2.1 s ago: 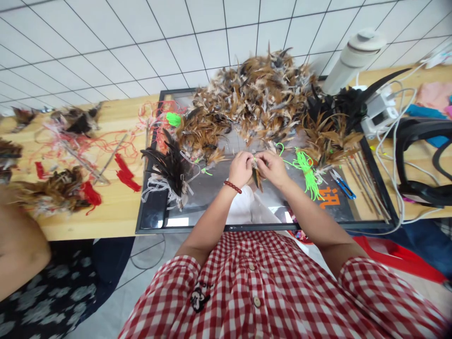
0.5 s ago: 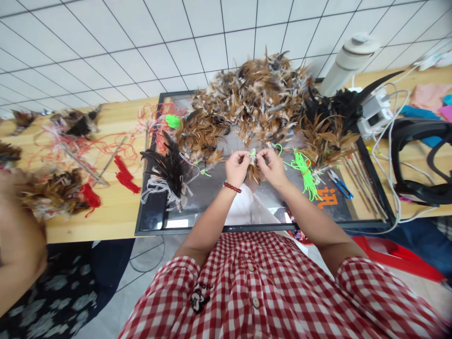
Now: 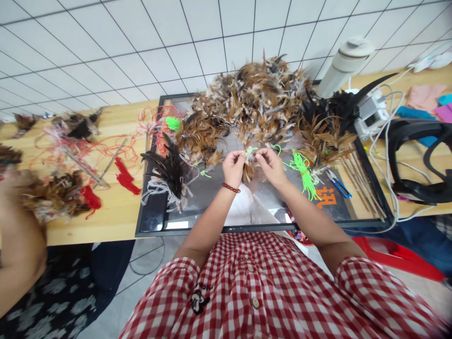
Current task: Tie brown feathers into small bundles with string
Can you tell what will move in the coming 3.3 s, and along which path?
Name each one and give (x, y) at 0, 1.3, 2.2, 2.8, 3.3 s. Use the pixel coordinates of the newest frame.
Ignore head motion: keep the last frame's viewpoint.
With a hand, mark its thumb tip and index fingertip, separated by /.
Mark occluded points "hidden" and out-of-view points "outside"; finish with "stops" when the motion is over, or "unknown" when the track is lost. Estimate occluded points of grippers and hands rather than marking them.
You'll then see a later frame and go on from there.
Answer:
brown feather bundle tied with green string: (249, 166) (358, 156) (327, 155) stops
small bunch of brown and dark feathers: hidden hidden hidden (275, 148) (281, 164)
right hand: (256, 155)/(256, 156) (341, 162)/(339, 164) (272, 149)/(274, 147) (274, 150)/(276, 143) (288, 170)/(286, 171)

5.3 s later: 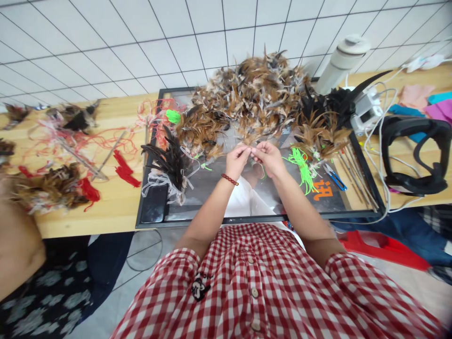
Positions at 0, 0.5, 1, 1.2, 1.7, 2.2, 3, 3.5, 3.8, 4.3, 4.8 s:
small bunch of brown and dark feathers: (252, 149) (226, 142) (241, 143) (249, 146) (252, 148) (246, 146) (237, 140) (226, 140) (239, 144) (251, 148) (249, 148)
left hand: (252, 147)/(250, 151) (230, 139)/(231, 146) (245, 147)/(246, 148) (248, 150)/(250, 151) (250, 146)/(247, 149) (245, 145)/(243, 148) (244, 141)/(240, 147) (229, 136)/(228, 141) (241, 141)/(238, 146) (251, 150)/(247, 152) (246, 149)/(243, 149)
right hand: (249, 150)/(257, 149) (246, 144)/(245, 145) (263, 146)/(260, 147) (263, 141)/(258, 137) (252, 145)/(255, 146) (261, 142)/(261, 144) (252, 141)/(249, 140) (250, 145)/(246, 146) (253, 143)/(257, 145) stops

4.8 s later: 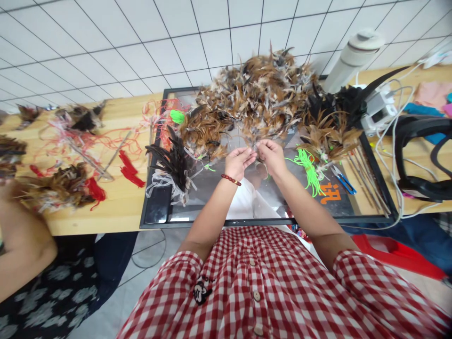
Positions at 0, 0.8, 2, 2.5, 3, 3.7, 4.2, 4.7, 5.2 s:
small bunch of brown and dark feathers: (254, 149) (256, 150) (236, 142) (233, 139) (240, 141) (243, 141) (245, 140) (253, 143) (257, 149)
left hand: (250, 149)/(248, 150) (259, 157)/(256, 156) (236, 144)/(236, 145) (234, 142)/(234, 143) (243, 141)/(240, 146) (248, 141)/(244, 148) (247, 142)/(244, 145) (257, 147)/(252, 150) (262, 152)/(263, 156)

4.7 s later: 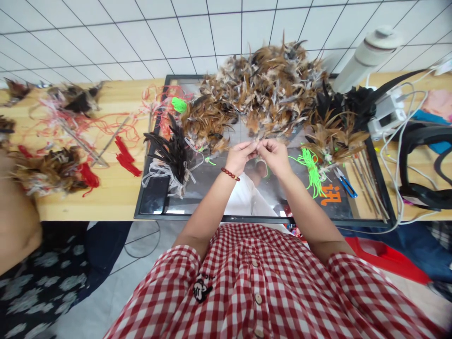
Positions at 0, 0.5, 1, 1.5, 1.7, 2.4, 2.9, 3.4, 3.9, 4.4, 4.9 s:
small bunch of brown and dark feathers: (256, 138) (261, 145) (242, 133) (247, 135) (256, 140) (256, 144) (247, 139) (256, 145) (264, 147) (256, 138) (243, 132)
left hand: (260, 142)/(256, 145) (265, 148)/(266, 153) (247, 131)/(247, 137) (251, 135)/(249, 141) (260, 143)/(257, 148) (259, 149)/(254, 154) (248, 141)/(248, 145) (255, 152)/(257, 156) (267, 154)/(265, 159) (258, 145)/(258, 149) (249, 134)/(248, 140)
right hand: (254, 144)/(256, 151) (260, 142)/(266, 151) (261, 145)/(260, 145) (258, 153)/(254, 155) (261, 150)/(258, 152) (269, 142)/(264, 138) (258, 151)/(255, 152) (260, 149)/(259, 149) (263, 146)/(265, 155) (274, 136)/(275, 136) (268, 148)/(269, 150)

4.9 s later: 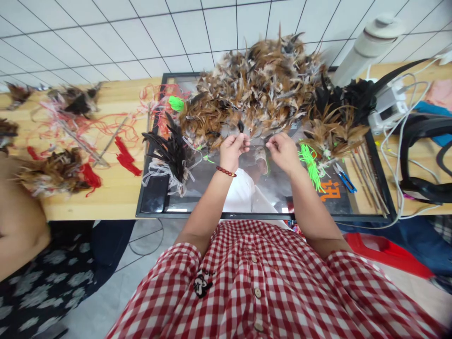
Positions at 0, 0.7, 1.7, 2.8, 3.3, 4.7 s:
small bunch of brown and dark feathers: (240, 129) (255, 137) (250, 132) (260, 138) (258, 139) (235, 130)
left hand: (246, 132)/(245, 137) (258, 139)/(255, 144) (256, 139)/(254, 143) (261, 145)/(260, 149) (261, 144)/(259, 150) (238, 130)/(239, 135)
right hand: (266, 145)/(267, 147) (265, 135)/(266, 142) (272, 139)/(272, 139) (260, 140)/(265, 143) (263, 143)/(262, 145) (251, 134)/(256, 138)

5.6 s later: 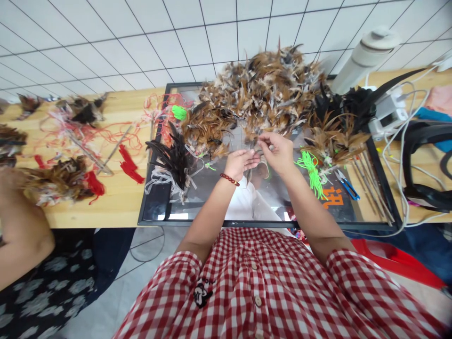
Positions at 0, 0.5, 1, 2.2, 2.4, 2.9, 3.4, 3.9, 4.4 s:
small bunch of brown and dark feathers: (255, 147) (254, 145) (254, 147) (235, 136) (245, 134) (238, 135) (237, 137) (241, 134) (242, 135)
blue thread snips: (347, 186) (347, 186) (347, 186) (347, 186) (347, 186) (344, 180) (379, 171) (258, 148) (256, 149)
left hand: (257, 149)/(255, 154) (256, 150)/(256, 154) (258, 151)/(257, 157) (242, 139)/(242, 144) (251, 142)/(249, 146) (246, 139)/(244, 146) (244, 138)/(242, 145) (246, 142)/(246, 147) (246, 143)/(247, 147)
right hand: (260, 142)/(256, 142) (256, 145)/(256, 151) (250, 146)/(255, 151) (253, 141)/(258, 136) (249, 142)/(256, 141) (345, 181)/(352, 183) (337, 162)/(328, 153) (255, 146)/(253, 153) (253, 145)/(254, 153)

